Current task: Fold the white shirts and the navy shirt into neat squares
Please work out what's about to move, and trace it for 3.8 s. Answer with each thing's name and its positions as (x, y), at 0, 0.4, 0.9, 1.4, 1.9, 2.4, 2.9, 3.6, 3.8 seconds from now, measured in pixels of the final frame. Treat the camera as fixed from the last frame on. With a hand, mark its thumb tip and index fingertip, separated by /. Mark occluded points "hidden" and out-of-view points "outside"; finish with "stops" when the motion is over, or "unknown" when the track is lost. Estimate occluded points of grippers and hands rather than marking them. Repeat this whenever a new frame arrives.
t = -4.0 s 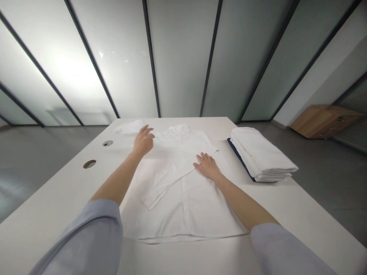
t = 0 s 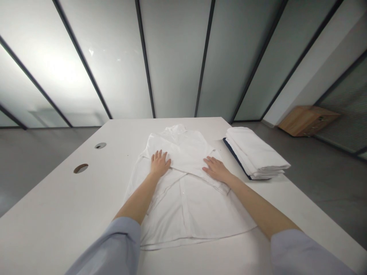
left hand: (169, 160)/(166, 153) (176, 164)/(165, 155) (170, 161)/(162, 153) (147, 147)/(143, 148) (159, 154)/(154, 147) unknown
right hand: (204, 168)/(204, 160) (202, 171)/(204, 161) (196, 160)/(198, 152) (196, 160)/(199, 153) (193, 159)/(195, 157) (197, 161)/(199, 163) (202, 161)/(205, 164) (205, 162)/(208, 167) (211, 167)/(212, 169)

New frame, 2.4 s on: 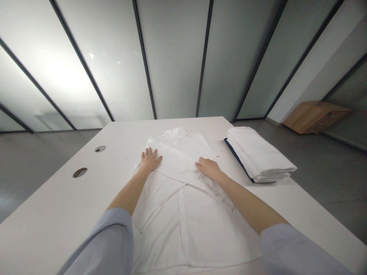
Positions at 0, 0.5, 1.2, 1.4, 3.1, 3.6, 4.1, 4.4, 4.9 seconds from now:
right hand: (197, 163)/(200, 165) (203, 163)/(206, 166) (206, 164)/(209, 169) (212, 169)/(213, 171) (214, 175)/(213, 174) (218, 185)/(218, 178) (190, 167)/(191, 157) (191, 167)/(193, 158) (192, 168)/(194, 160)

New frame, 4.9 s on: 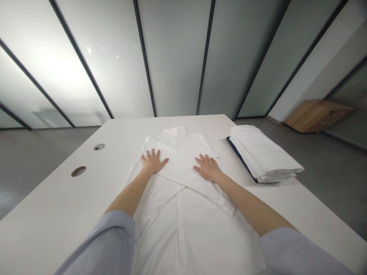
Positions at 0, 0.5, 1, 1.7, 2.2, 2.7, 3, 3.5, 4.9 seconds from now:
white long-sleeved shirt: (178, 195) (181, 198) (185, 207) (182, 201) (182, 201) (183, 203) stops
left hand: (167, 159)/(158, 151) (167, 160)/(161, 152) (167, 156)/(161, 155) (166, 141)/(165, 138) (165, 144)/(165, 144) (162, 146)/(166, 145) (161, 146)/(165, 147) (180, 152)/(175, 144) (176, 153)/(168, 145)

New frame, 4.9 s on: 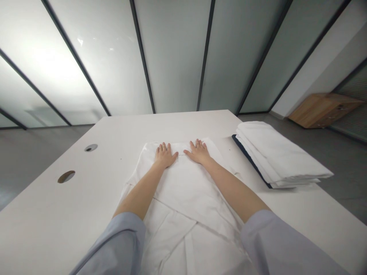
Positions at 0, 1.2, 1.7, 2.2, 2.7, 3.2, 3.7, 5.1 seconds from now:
white long-sleeved shirt: (186, 209) (187, 214) (185, 204) (183, 197) (183, 180) (183, 171) (182, 160) (181, 155)
left hand: (177, 153)/(168, 144) (173, 167)/(161, 157) (173, 160)/(162, 151) (170, 165)/(164, 159) (172, 159)/(164, 150) (178, 168)/(169, 159) (175, 162)/(168, 152) (186, 207)/(186, 185)
right hand: (184, 151)/(191, 142) (193, 167)/(197, 157) (191, 161)/(195, 151) (193, 162)/(196, 161) (191, 162)/(194, 153) (189, 168)/(192, 158) (189, 163)/(192, 153) (193, 183)/(192, 180)

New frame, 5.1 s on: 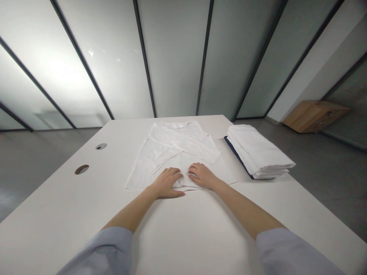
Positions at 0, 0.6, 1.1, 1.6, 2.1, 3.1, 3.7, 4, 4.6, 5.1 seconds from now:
white long-sleeved shirt: (179, 154) (180, 153) (180, 153) (180, 158) (180, 159) (183, 181) (182, 169) stops
left hand: (183, 195)/(183, 178) (176, 184)/(184, 182) (137, 186)/(149, 178) (125, 165)/(125, 166) (147, 150)/(148, 152) (143, 162)/(143, 164) (143, 143)/(143, 143) (146, 144)/(147, 145) (178, 151)/(173, 145) (159, 153)/(153, 147)
right hand: (189, 176)/(188, 174) (189, 186)/(185, 181) (228, 180)/(216, 173) (243, 163)/(238, 166) (211, 147)/(209, 149) (222, 163)/(219, 164) (219, 143)/(216, 142) (213, 144)/(211, 143) (184, 150)/(187, 144) (198, 150)/(201, 144)

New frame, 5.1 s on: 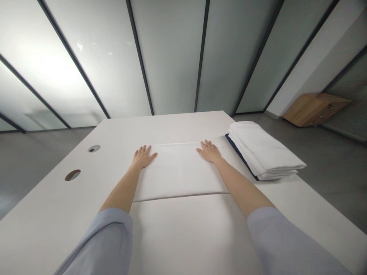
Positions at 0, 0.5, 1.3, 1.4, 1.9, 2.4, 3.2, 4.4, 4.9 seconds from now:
white long-sleeved shirt: (180, 169) (180, 166) (180, 167) (178, 166) (174, 171) (181, 167) (185, 170) (183, 171) (180, 140)
left hand: (156, 154)/(150, 147) (176, 166)/(171, 156) (156, 183)/(151, 170) (157, 185)/(150, 171) (168, 167)/(166, 156) (173, 173)/(167, 164) (164, 157)/(161, 154) (162, 156)/(161, 148) (156, 129)/(157, 122)
right hand: (197, 150)/(201, 143) (184, 163)/(186, 152) (213, 171)/(212, 162) (211, 166)/(212, 157) (177, 176)/(177, 165) (194, 161)/(199, 150) (208, 154)/(206, 152) (207, 156)/(203, 148) (206, 126)/(204, 120)

